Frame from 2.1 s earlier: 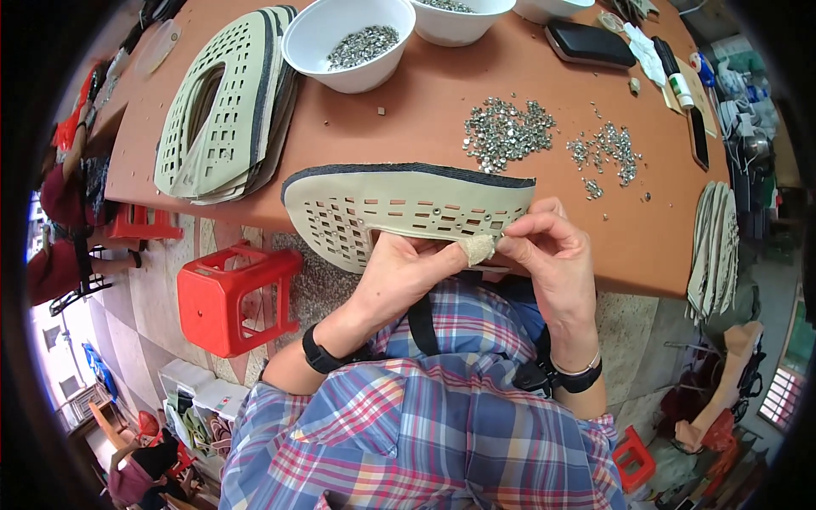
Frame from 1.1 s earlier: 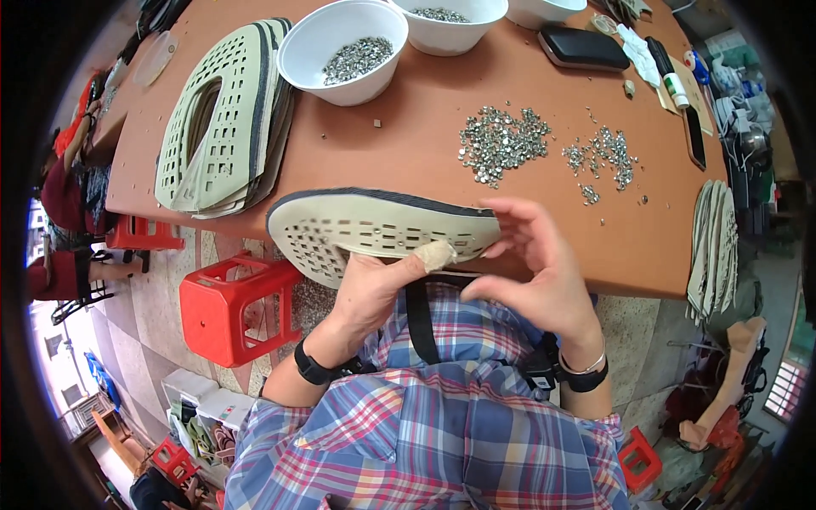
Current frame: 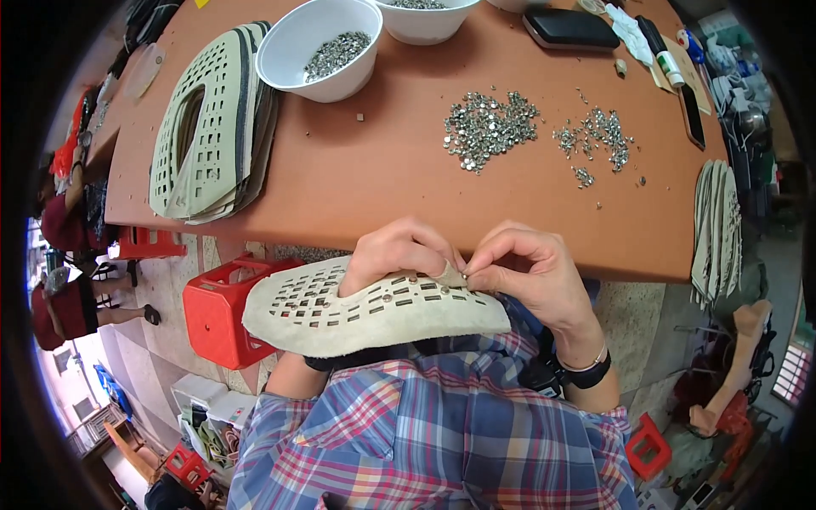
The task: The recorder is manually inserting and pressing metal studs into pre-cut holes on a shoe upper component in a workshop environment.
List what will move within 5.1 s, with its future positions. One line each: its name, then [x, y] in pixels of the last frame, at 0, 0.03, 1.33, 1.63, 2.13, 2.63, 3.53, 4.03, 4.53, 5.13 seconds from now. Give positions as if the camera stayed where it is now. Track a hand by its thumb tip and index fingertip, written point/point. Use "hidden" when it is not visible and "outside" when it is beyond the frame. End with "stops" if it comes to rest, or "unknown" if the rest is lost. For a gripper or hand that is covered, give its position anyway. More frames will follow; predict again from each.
beige perforated shoe upper: [370, 310] [370, 309] [384, 208] [381, 210] [380, 216] [386, 210] [381, 212] [381, 209] [398, 218] [409, 242]
left hand: [447, 308]/[440, 277] [447, 307]/[439, 276] [445, 228]/[450, 203] [446, 232]/[451, 198] [444, 243]/[456, 213] [428, 233]/[451, 199] [445, 242]/[456, 208] [444, 228]/[454, 203] [479, 250]/[486, 216] [508, 287]/[517, 251]
right hand: [473, 278]/[473, 270] [473, 279]/[472, 270] [576, 164]/[580, 159] [514, 217]/[519, 211] [517, 214]/[521, 209] [511, 228]/[512, 222] [496, 223]/[499, 215] [517, 217]/[520, 198] [522, 239]/[525, 228] [556, 265]/[560, 263]

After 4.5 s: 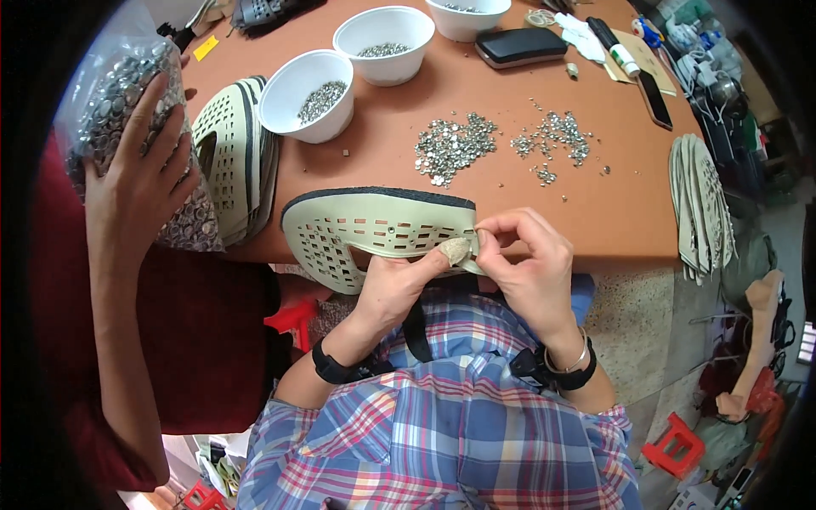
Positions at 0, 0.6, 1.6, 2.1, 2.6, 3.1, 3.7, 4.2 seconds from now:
beige perforated shoe upper: [377, 229] [384, 244] [400, 240] [385, 246] [398, 247] [376, 239] [358, 230] [329, 203]
left hand: [450, 250]/[454, 220] [472, 272]/[477, 241] [464, 263]/[470, 229] [457, 269]/[461, 235] [453, 270]/[459, 238] [409, 253]/[422, 226] [402, 234]/[425, 216] [371, 190]/[398, 174]
right hand: [484, 233]/[486, 223] [513, 248]/[518, 246] [507, 247]/[510, 228] [500, 264]/[500, 248] [498, 260]/[496, 252] [553, 210]/[551, 203] [517, 195]/[518, 185] [538, 152]/[533, 125]

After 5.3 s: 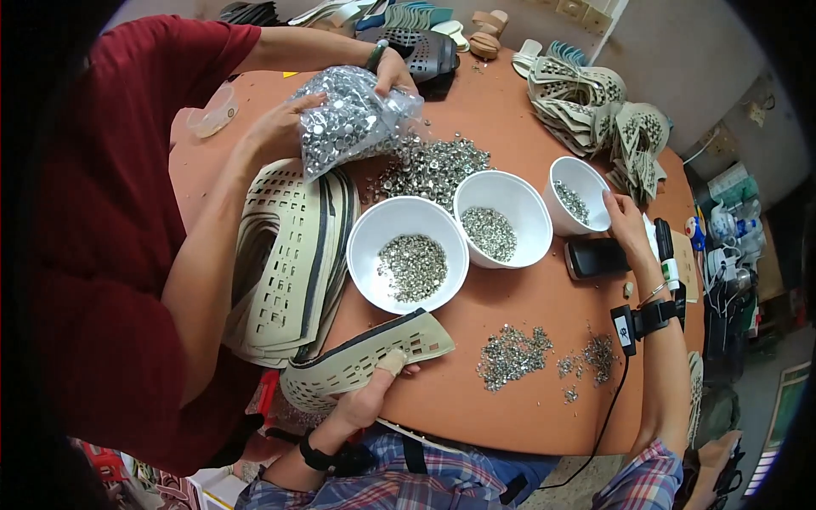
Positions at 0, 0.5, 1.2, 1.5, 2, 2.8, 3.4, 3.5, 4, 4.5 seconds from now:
beige perforated shoe upper: [361, 361] [360, 354] [359, 349] [358, 342] [359, 344] [350, 343] [354, 328] [360, 325] [350, 335] [356, 372]
white bowl of studs: [501, 221] [501, 221] [501, 221] [495, 217] [544, 266] [557, 260] stops
left hand: [395, 356]/[414, 348] [392, 348]/[410, 339] [395, 346]/[411, 337] [385, 342]/[404, 334] [390, 338]/[407, 331] [411, 329]/[425, 328] [419, 316]/[440, 314] [426, 316]/[446, 316] [402, 336]/[415, 328] [397, 370]/[412, 358]
right hand: [605, 193]/[609, 201] [593, 214]/[577, 205] [560, 211]/[554, 226] [530, 230]/[522, 238] [583, 271]/[575, 279] [550, 314]/[547, 308] [488, 311]/[491, 299] [492, 309]/[497, 294] [492, 302]/[502, 280] [455, 254]/[458, 241]

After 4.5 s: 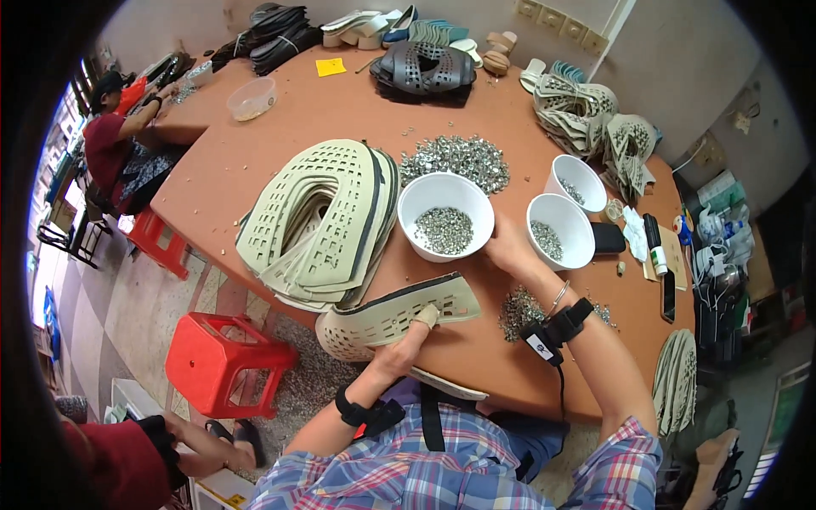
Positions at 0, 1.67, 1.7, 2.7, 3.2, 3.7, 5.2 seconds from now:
beige perforated shoe upper: [391, 320] [406, 338] [406, 339] [384, 293] [380, 280] stops
handful of silver studs: hidden [480, 154] [482, 154] [642, 337] [638, 337] [632, 349] [632, 349]
left hand: [430, 316]/[441, 309] [436, 335]/[440, 320] [436, 335]/[440, 320] [391, 296]/[403, 290] [392, 282]/[402, 277] [389, 279]/[402, 275] [396, 285]/[405, 275]
right hand: [474, 228]/[476, 220] [470, 153]/[478, 155] [474, 152]/[481, 156] [648, 314]/[639, 322] [629, 331]/[634, 329] [645, 324]/[645, 321] [625, 318]/[627, 318]

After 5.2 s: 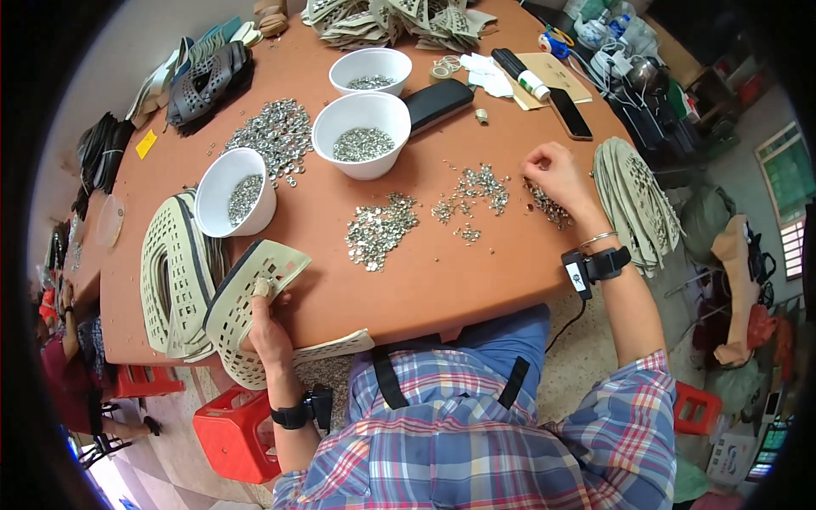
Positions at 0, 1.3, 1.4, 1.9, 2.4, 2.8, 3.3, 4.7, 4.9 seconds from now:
beige perforated shoe upper: [245, 296] [305, 318] [301, 319] [308, 322] [315, 322] [316, 323] [320, 342] [319, 349] [317, 348]
left hand: [258, 290]/[265, 274] [326, 315]/[342, 295] [327, 323]/[337, 298] [338, 330]/[344, 299] [354, 322]/[370, 295] [365, 324]/[367, 296] [383, 335]/[381, 309] [383, 328]/[373, 320] [384, 330]/[377, 324]
right hand: [528, 165]/[531, 164] [478, 258]/[476, 251] [470, 259]/[470, 253] [446, 256]/[446, 248] [407, 303]/[398, 292] [402, 313]/[398, 302] [394, 314]/[403, 295] [419, 248]/[421, 244] [408, 243]/[410, 240]

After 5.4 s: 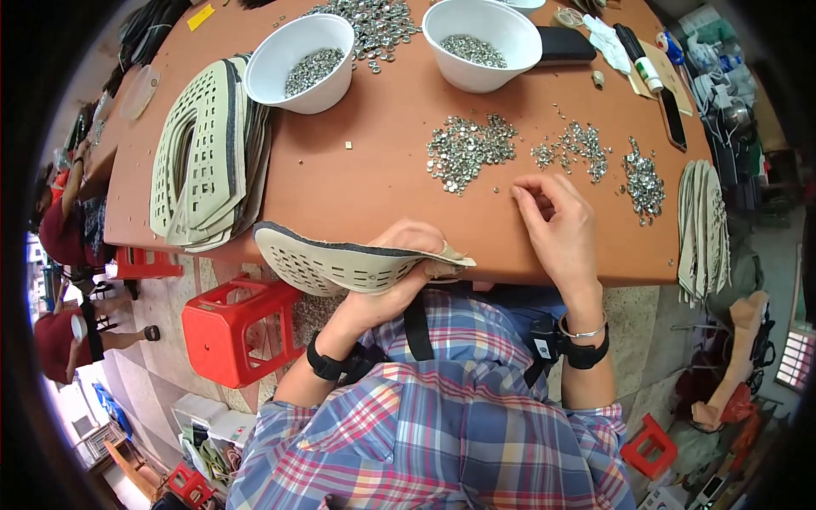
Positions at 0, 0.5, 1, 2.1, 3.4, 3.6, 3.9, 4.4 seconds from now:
beige perforated shoe upper: [351, 265] [344, 287] [356, 308] [351, 237] [416, 272] [442, 284] [401, 272] [446, 221]
left hand: [436, 264]/[439, 252] [439, 281]/[434, 276] [439, 305]/[434, 293] [456, 240]/[474, 220] [497, 299]/[496, 229] [507, 302]/[513, 246] [438, 268]/[454, 228] [447, 210]/[482, 204]
right hand: [521, 194]/[522, 188] [490, 211]/[494, 206] [464, 282]/[458, 279] [500, 258]/[493, 239] [560, 281]/[559, 273] [586, 284]/[581, 275] [532, 286]/[524, 276] [604, 249]/[596, 237]

